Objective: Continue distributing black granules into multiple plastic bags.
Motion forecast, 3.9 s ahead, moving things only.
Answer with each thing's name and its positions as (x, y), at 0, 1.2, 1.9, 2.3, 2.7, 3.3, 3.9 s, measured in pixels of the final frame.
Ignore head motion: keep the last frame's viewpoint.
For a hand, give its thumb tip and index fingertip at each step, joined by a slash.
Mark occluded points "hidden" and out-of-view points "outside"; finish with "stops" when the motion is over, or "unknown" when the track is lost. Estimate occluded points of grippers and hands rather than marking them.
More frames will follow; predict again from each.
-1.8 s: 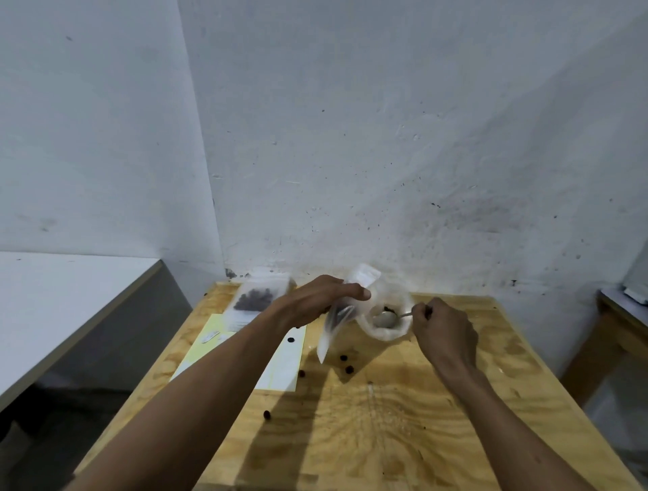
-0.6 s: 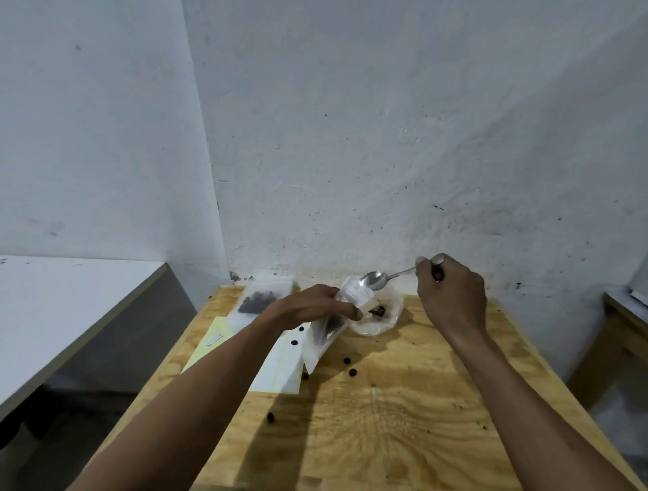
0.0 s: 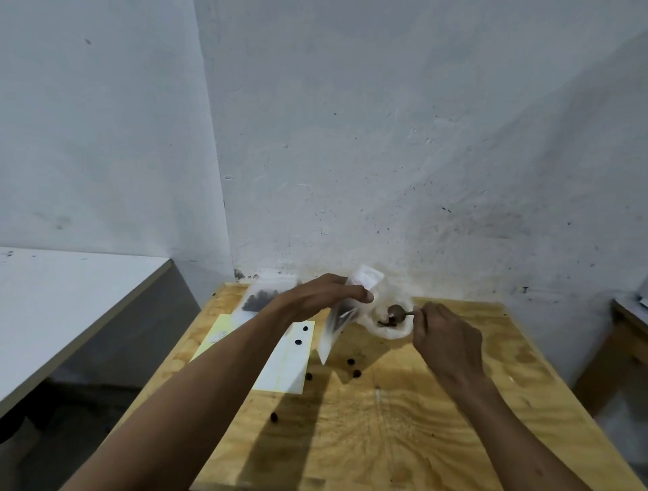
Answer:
metal spoon: (410, 313) (419, 329) (415, 281) (418, 316) (426, 328) (439, 296) (452, 285)
clear pouch of black granules: (342, 316) (337, 321) (345, 326) (355, 318) (343, 321) (337, 329) (342, 298)
left hand: (372, 298)/(370, 300) (373, 299)/(361, 308) (378, 311)/(369, 312) (378, 295)/(376, 304) (373, 302)/(364, 311) (375, 315)/(361, 310) (361, 273)/(358, 277)
right hand: (421, 312)/(427, 328) (444, 332)/(428, 343) (435, 265)/(432, 291) (436, 301)/(438, 323) (447, 328)/(434, 340) (464, 289)/(454, 309) (461, 282)/(450, 285)

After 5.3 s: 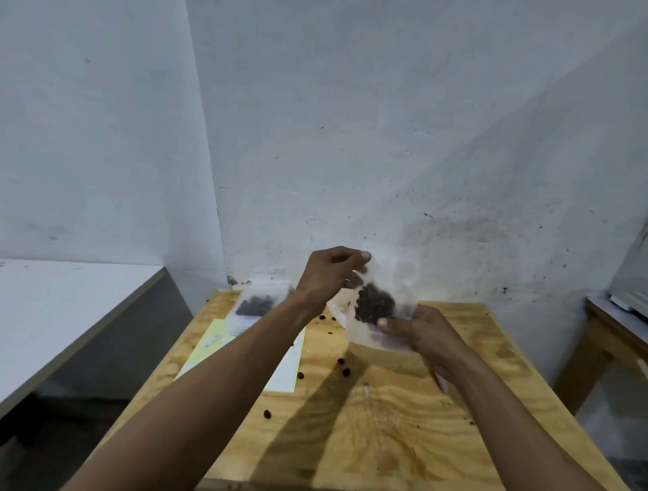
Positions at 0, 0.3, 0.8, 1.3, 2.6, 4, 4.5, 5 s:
clear pouch of black granules: (377, 302) (367, 322) (362, 332) (349, 303) (244, 284) (171, 291) (165, 287) (232, 295)
small white sticker label: hidden hidden hidden hidden hidden hidden (208, 334) (237, 270)
left hand: (366, 256)/(365, 263) (362, 266)/(363, 274) (358, 276)/(358, 283) (333, 256)/(335, 264) (227, 249)/(229, 252) (152, 262)/(155, 266) (152, 254)/(153, 258) (220, 255)/(226, 259)
right hand: (379, 327)/(376, 318) (384, 278)/(394, 261) (367, 281)/(369, 285) (379, 268)/(377, 277) (275, 305)/(283, 299) (222, 331)/(217, 330) (219, 330)/(220, 345) (245, 272)/(250, 273)

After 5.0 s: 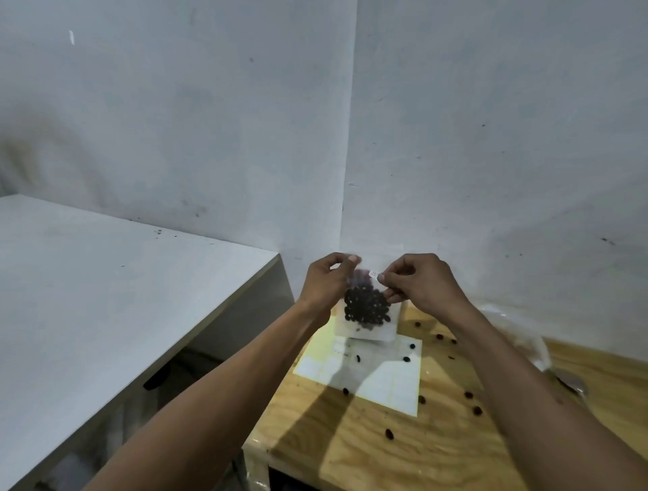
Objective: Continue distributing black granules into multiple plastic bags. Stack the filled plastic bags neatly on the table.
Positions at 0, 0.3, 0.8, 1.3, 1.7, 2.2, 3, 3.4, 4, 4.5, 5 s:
clear pouch of black granules: (368, 301) (395, 302) (438, 301) (482, 319) (545, 331) outside outside (647, 392) stops
clear pouch of black granules: (371, 308) (371, 308) (371, 308) (371, 308) (371, 308) (371, 308) (371, 308) (371, 308) (377, 311) (349, 286) (324, 293)
small white sticker label: (374, 275) (402, 273) (448, 271) (503, 285) (573, 302) outside outside outside (644, 373) stops
left hand: (356, 257)/(361, 261) (388, 258)/(391, 264) (438, 270)/(433, 262) (484, 287)/(482, 283) (547, 300)/(537, 297) outside/(615, 358) outside/(643, 405) (576, 329)/(568, 314) (367, 310)/(356, 321) (336, 270)/(335, 274) (310, 276)/(311, 281)
right hand: (382, 279)/(387, 281) (408, 274)/(413, 277) (447, 267)/(481, 255) (499, 283)/(495, 285) (552, 345)/(547, 345) outside outside outside/(632, 362) (402, 324)/(411, 334) (373, 302)/(372, 304) (360, 345)/(355, 357)

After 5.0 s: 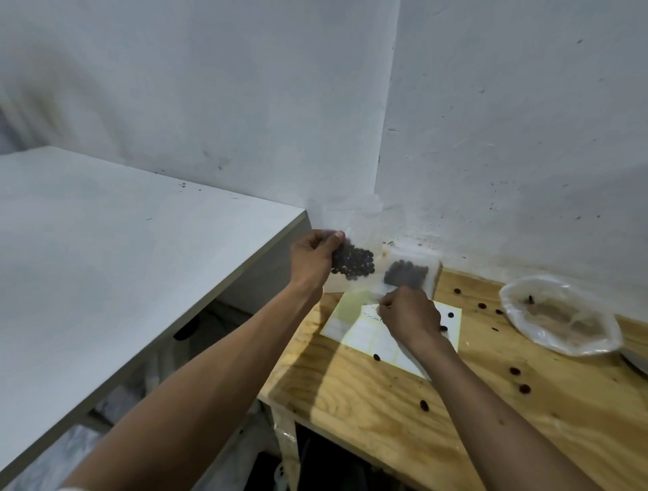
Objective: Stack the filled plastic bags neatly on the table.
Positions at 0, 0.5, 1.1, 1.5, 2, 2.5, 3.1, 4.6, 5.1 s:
clear pouch of black granules: (353, 253) (344, 258) (349, 258) (343, 258) (367, 255) (414, 261) (434, 271) outside outside
small white sticker label: (371, 313) (371, 313) (371, 313) (372, 311) (404, 253) (422, 228) (445, 233) outside outside
left hand: (339, 235)/(340, 240) (328, 238)/(329, 243) (334, 240)/(335, 245) (327, 239)/(328, 241) (354, 232)/(357, 225) (403, 225)/(411, 228) (436, 231)/(439, 237) outside outside
right hand: (390, 310)/(384, 323) (396, 309)/(394, 318) (383, 311)/(389, 328) (389, 303)/(382, 319) (416, 255)/(416, 250) (430, 226)/(438, 221) (449, 228)/(458, 231) outside outside

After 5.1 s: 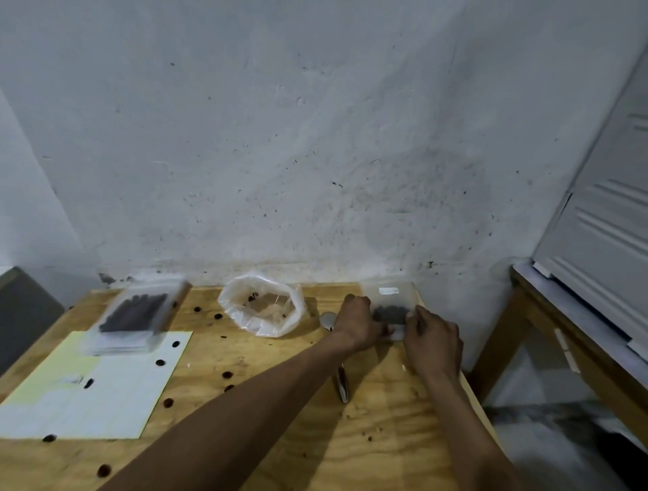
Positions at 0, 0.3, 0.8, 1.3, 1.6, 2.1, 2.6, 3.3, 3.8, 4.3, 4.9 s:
clear pouch of black granules: (391, 311) (396, 309) (406, 305) stops
clear pouch of black granules: (136, 311) (136, 311) (136, 311) (133, 305) (84, 290) (15, 311) (15, 317) (3, 333) (57, 326) (71, 329) (100, 334)
small white sticker label: (70, 380) (70, 380) (70, 380) (70, 380) (70, 380) (70, 380) (68, 375) (47, 342) (44, 289) (67, 291) (104, 293)
left hand: (394, 326)/(370, 317) (389, 317)/(371, 297) (202, 261)/(199, 249) (111, 317)/(94, 311) (52, 281)/(50, 291) outside outside outside (26, 289)/(45, 290) (52, 283)/(70, 292) (89, 290)/(97, 303)
right hand: (414, 315)/(409, 324) (425, 317)/(420, 316) (242, 275)/(236, 271) (152, 320)/(145, 335) (108, 295)/(118, 294) (82, 374)/(80, 379) (71, 376)/(83, 386) (53, 338)/(58, 341) (51, 286)/(58, 286) (63, 284)/(123, 267) (119, 280)/(130, 305)

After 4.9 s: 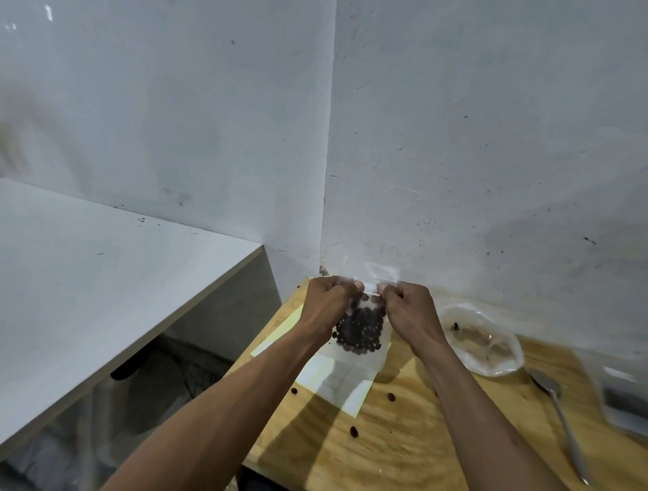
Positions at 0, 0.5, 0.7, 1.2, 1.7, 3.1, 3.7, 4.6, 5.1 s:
clear pouch of black granules: (361, 320) (460, 316) (534, 329) (643, 390) (643, 388) (591, 371) hidden hidden hidden
clear pouch of black granules: (348, 311) (348, 311) (348, 311) (348, 311) (348, 311) (352, 306) (301, 272) (282, 288) (287, 290)
clear pouch of black granules: hidden hidden hidden hidden hidden hidden (345, 290) (346, 305) (370, 309)
small white sticker label: (371, 289) (465, 281) (537, 293) (642, 368) (640, 367) (597, 353) hidden hidden hidden
left hand: (359, 283)/(361, 294) (436, 318)/(433, 308) (508, 335)/(497, 323) (629, 405)/(611, 399) (625, 401)/(604, 384) (338, 300)/(328, 301) (295, 255)/(295, 262) (274, 271)/(275, 272) (279, 271)/(279, 274)
right hand: (381, 281)/(379, 303) (457, 310)/(463, 310) (529, 337)/(542, 325) outside outside (368, 310)/(373, 325) (328, 309)/(325, 306) (342, 333)/(347, 311) (340, 325)/(340, 336)

